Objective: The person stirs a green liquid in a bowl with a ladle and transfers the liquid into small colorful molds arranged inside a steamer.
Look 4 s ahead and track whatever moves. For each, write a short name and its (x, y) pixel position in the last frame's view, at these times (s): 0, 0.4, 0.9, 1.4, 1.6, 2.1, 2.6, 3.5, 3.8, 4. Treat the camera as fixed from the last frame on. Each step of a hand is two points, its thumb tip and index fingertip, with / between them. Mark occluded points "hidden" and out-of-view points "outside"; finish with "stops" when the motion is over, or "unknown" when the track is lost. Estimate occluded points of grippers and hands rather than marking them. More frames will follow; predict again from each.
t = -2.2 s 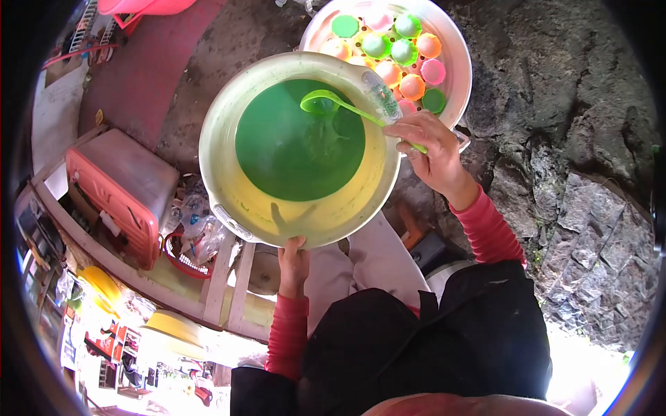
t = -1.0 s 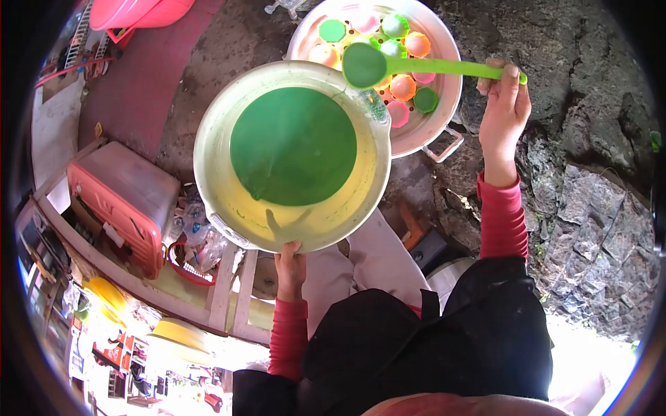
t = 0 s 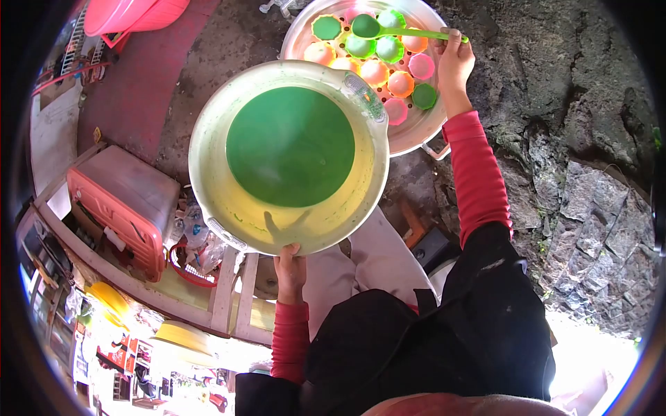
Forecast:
green plastic ladle: (406, 32) (405, 32) (404, 30) (406, 30) (417, 28) (326, 120) (286, 193) (312, 185) (352, 139) (330, 128)
right hand: (455, 29)/(441, 29) (451, 26)/(440, 28) (453, 22)/(440, 27) (456, 23)/(442, 28) (472, 26)/(455, 27) (365, 126)/(365, 114) (311, 206)/(304, 196) (337, 178)/(334, 170) (372, 148)/(369, 139) (361, 131)/(361, 121)

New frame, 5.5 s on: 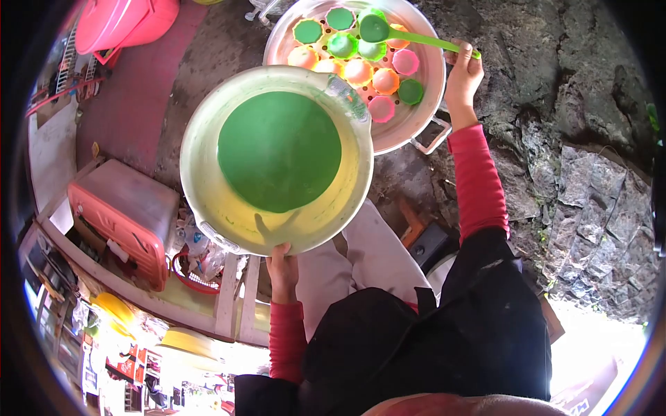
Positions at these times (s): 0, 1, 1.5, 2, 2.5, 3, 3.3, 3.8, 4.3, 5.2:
green plastic ladle: (418, 38) (416, 39) (416, 37) (416, 36) (414, 36) (426, 31) (381, 94) (350, 133) (395, 123) (392, 50)
right hand: (468, 42)/(454, 41) (458, 38)/(446, 40) (458, 34)/(446, 39) (459, 31)/(447, 37) (458, 31)/(445, 38) (482, 39)/(466, 36) (463, 91)/(444, 88) (384, 141)/(381, 130) (472, 110)/(449, 108) (438, 45)/(427, 46)

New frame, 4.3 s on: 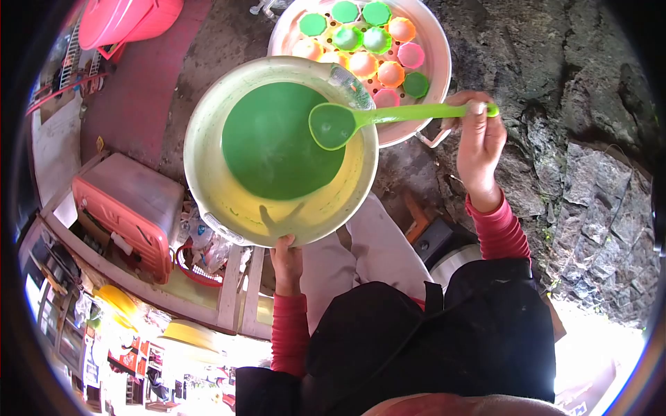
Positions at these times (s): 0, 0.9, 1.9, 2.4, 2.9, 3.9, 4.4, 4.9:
green plastic ladle: (400, 113) (398, 43) (394, 44) (394, 44) (395, 47) (346, 114) (376, 138) (443, 81)
right hand: (477, 101)/(455, 99) (444, 38)/(432, 39) (435, 29)/(428, 39) (434, 27)/(427, 37) (436, 30)/(429, 39) (388, 140)/(384, 129) (436, 124)/(420, 123) (522, 93)/(500, 85)

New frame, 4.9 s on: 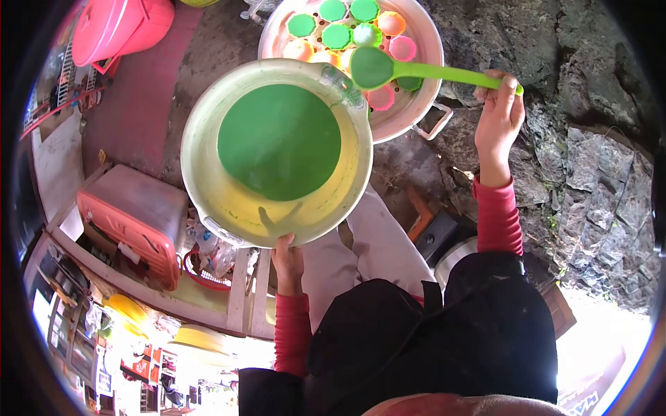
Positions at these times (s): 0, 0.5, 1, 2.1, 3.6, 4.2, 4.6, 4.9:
green plastic ladle: (432, 72) (417, 52) (414, 51) (415, 49) (346, 146) (332, 114) (300, 164) (336, 131)
left hand: (298, 233)/(294, 225) (285, 232)/(287, 221) (285, 232)/(287, 221) (287, 231)/(285, 216) (294, 233)/(289, 221) (286, 230)/(287, 217) stops
right hand: (513, 78)/(490, 72) (463, 50)/(449, 50) (459, 46)/(445, 48) (460, 39)/(446, 44) (379, 153)/(375, 144) (346, 128)/(349, 115) (323, 161)/(319, 154) (357, 149)/(358, 138)

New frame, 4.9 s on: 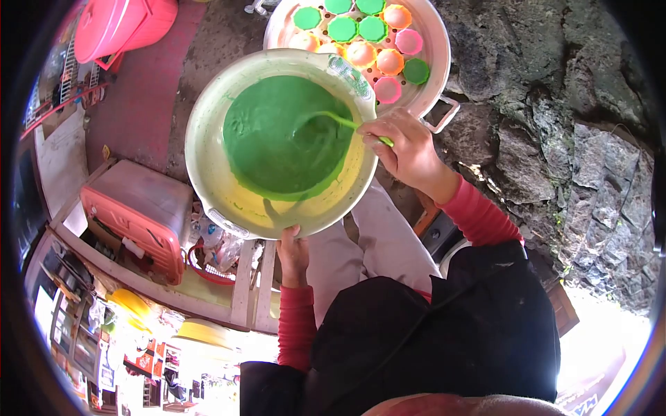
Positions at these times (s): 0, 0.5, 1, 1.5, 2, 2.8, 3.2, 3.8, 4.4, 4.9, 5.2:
green plastic ladle: (343, 122) (351, 125) (361, 98) (372, 120) (439, 81) (410, 67) (410, 66) (409, 66) (409, 69) stops
left hand: (295, 224)/(292, 208) (298, 224)/(294, 206) (298, 222)/(296, 212) (297, 223)/(295, 210) (292, 223)/(292, 211) (286, 222)/(285, 204) (287, 223)/(284, 205) (287, 224)/(284, 204) (288, 222)/(284, 203) stops
right hand: (365, 140)/(366, 128) (398, 104)/(387, 105) (403, 111)/(401, 103) (431, 109)/(416, 106) (520, 96)/(495, 86) (452, 60)/(440, 64) (453, 57)/(441, 62) (452, 53)/(440, 59) (451, 53)/(441, 61) stops

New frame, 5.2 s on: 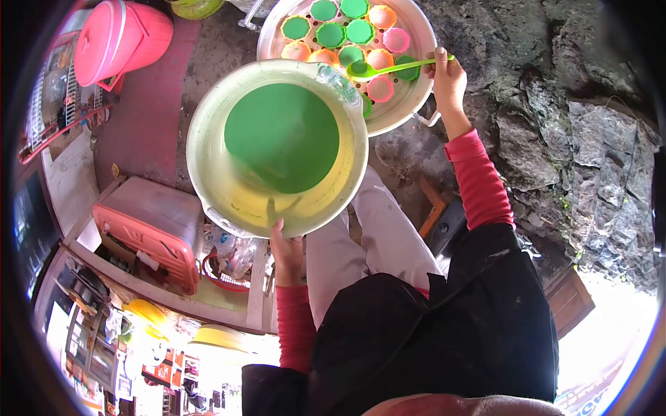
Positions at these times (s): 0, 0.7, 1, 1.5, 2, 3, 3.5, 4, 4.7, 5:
pale yellow plastic mixing bowl: (277, 149) (277, 148) (279, 147) (290, 135) (305, 116) (291, 131) (294, 136) (292, 141) (288, 154) (286, 161)
green plastic ladle: (399, 67) (377, 95) (338, 102) (389, 110) (464, 63) (428, 32) (428, 32) (428, 31) (425, 32) (422, 32)
left hand: (292, 219)/(288, 215) (293, 223)/(288, 215) (299, 226)/(291, 224) (303, 219)/(296, 211) (310, 201)/(298, 179) (307, 226)/(299, 207) (308, 222)/(304, 215) (298, 224)/(295, 206) (295, 234)/(289, 212) (294, 239)/(287, 216)
right hand: (438, 47)/(428, 56) (437, 95)/(429, 89) (373, 122)/(368, 109) (448, 100)/(430, 99) (533, 74)/(509, 67) (467, 33)/(455, 35) (468, 32)/(455, 36) stops

